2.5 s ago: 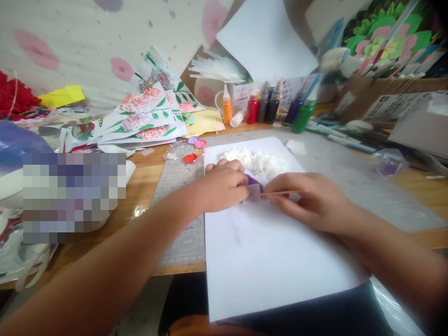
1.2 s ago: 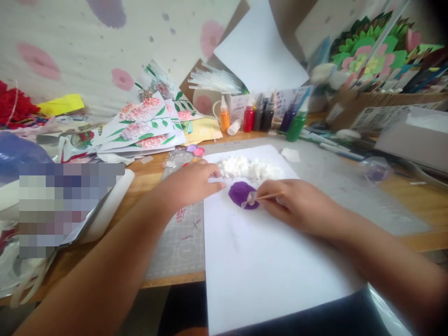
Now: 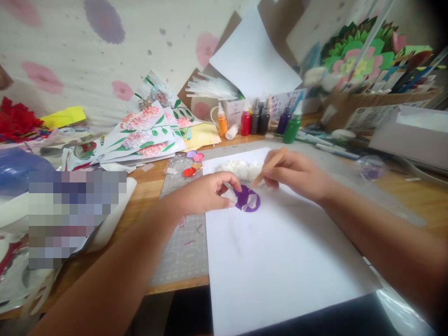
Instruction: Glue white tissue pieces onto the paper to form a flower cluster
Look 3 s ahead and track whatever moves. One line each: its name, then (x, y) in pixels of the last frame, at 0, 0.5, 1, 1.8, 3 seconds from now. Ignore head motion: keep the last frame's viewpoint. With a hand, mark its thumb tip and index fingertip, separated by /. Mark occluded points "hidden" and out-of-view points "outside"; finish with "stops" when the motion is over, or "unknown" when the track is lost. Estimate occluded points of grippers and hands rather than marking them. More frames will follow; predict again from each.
wooden craft stick: (269, 167) (269, 178) (257, 185) (271, 176) (260, 191)
small white tissue piece: (230, 195) (238, 199) (237, 197) (232, 195) (244, 203)
left hand: (233, 205)/(238, 193) (238, 199)/(247, 179) (238, 197)/(246, 185) (234, 194)/(238, 189) (246, 195)/(247, 195)
right hand: (265, 173)/(272, 184) (268, 181)/(274, 190) (259, 189)/(253, 195) (269, 183)/(267, 192) (259, 196)/(254, 201)

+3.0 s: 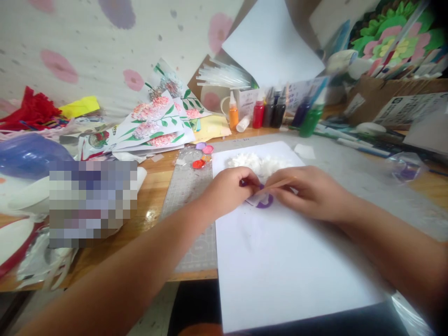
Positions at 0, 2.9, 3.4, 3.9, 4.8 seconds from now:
wooden craft stick: (274, 186) (338, 189) stops
small white tissue piece: hidden hidden outside outside (302, 142)
left hand: (257, 190)/(259, 190) (234, 160)/(231, 166) (235, 161)/(230, 166) (235, 159)/(231, 165) (230, 150)/(233, 161)

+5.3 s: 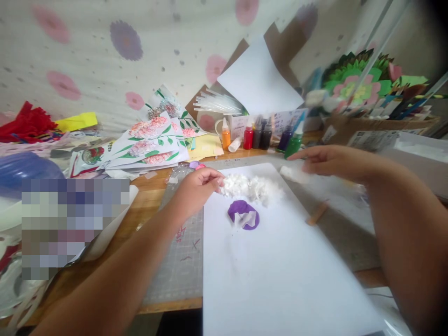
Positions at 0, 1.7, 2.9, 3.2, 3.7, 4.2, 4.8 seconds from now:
wooden craft stick: (318, 213) (318, 190) (260, 182) (269, 167) (252, 179) (250, 189) (266, 167)
small white tissue piece: hidden (234, 199) (239, 189) (229, 179) (240, 191) (243, 203) (239, 208)
small white tissue piece: hidden hidden hidden (221, 172) (211, 175) hidden hidden
left hand: (224, 179)/(224, 181) (236, 197)/(221, 204) (239, 188)/(234, 195) (231, 175)/(225, 182) (217, 174)/(207, 178) (230, 197)/(234, 197) (236, 202)/(231, 210)
right hand: (299, 168)/(288, 162) (322, 204)/(339, 211) (256, 189)/(262, 188) (265, 175)/(263, 178) (244, 184)/(255, 193) (243, 198)/(260, 203) (253, 171)/(248, 185)

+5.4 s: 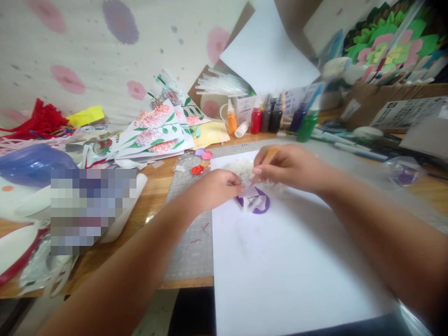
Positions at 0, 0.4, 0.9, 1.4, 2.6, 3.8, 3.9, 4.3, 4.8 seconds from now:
wooden craft stick: (266, 161) (264, 166) (261, 171) (269, 163) (262, 168) (262, 171) (262, 171) (258, 171) (284, 149)
small white tissue piece: hidden hidden hidden (225, 173) (243, 177) (243, 188) (242, 188) (237, 187) (242, 185)
left hand: (245, 189)/(241, 193) (254, 190)/(246, 195) (253, 191)/(247, 194) (229, 177)/(232, 158) (245, 176)/(242, 183) (242, 192)/(244, 188) (243, 193)/(244, 187) (238, 197)/(241, 190) (237, 194)/(245, 174)
right hand: (253, 173)/(264, 181) (254, 177)/(265, 181) (252, 185)/(262, 190) (256, 165)/(263, 177) (250, 170)/(252, 175) (258, 180)/(263, 176) (257, 182)/(261, 178) (251, 179)/(258, 178) (283, 158)/(282, 150)

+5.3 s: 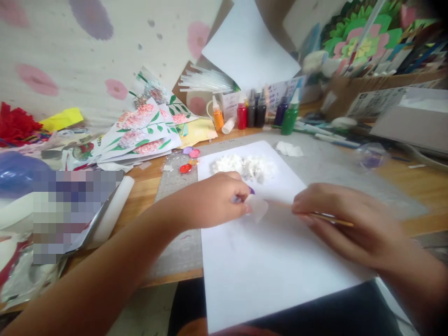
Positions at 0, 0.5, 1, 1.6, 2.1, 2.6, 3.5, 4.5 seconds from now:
wooden craft stick: (323, 217) (327, 217) (308, 225) (249, 196) (252, 185) (252, 188) (263, 176) (282, 202)
small white tissue piece: (256, 207) (258, 206) (260, 208) (241, 217) (254, 202) (233, 218) (246, 198) (248, 198)
left hand: (250, 207)/(246, 212) (245, 200)/(244, 205) (248, 212)/(244, 213) (237, 219)/(228, 215) (250, 206)/(240, 205) (224, 215)/(221, 212) (237, 204)/(234, 205) (241, 204)/(232, 204)
right hand: (307, 218)/(300, 220) (308, 216)/(302, 217) (301, 228)/(295, 235) (250, 194)/(250, 191) (251, 187)/(251, 187) (249, 195)/(242, 187) (257, 177)/(259, 180) (268, 207)/(261, 210)

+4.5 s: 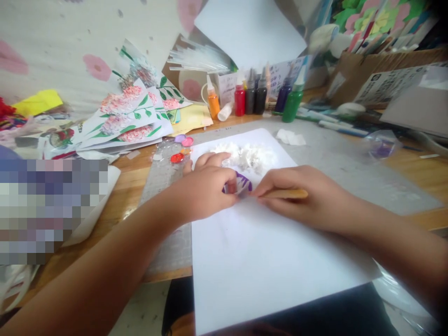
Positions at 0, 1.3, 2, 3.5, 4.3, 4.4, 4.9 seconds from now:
wooden craft stick: (281, 194) hidden (309, 134) (253, 170) (263, 167) (266, 169) (282, 177)
small white tissue piece: (296, 139) (296, 139) (293, 139) (243, 183) (251, 177) (249, 188) (248, 189)
small white tissue piece: (243, 189) (229, 195) (229, 195) hidden hidden hidden hidden
left hand: (236, 197)/(226, 197) (212, 143)/(212, 148) (220, 146)/(219, 155) (251, 179)/(237, 185) (244, 189)/(238, 191) stops

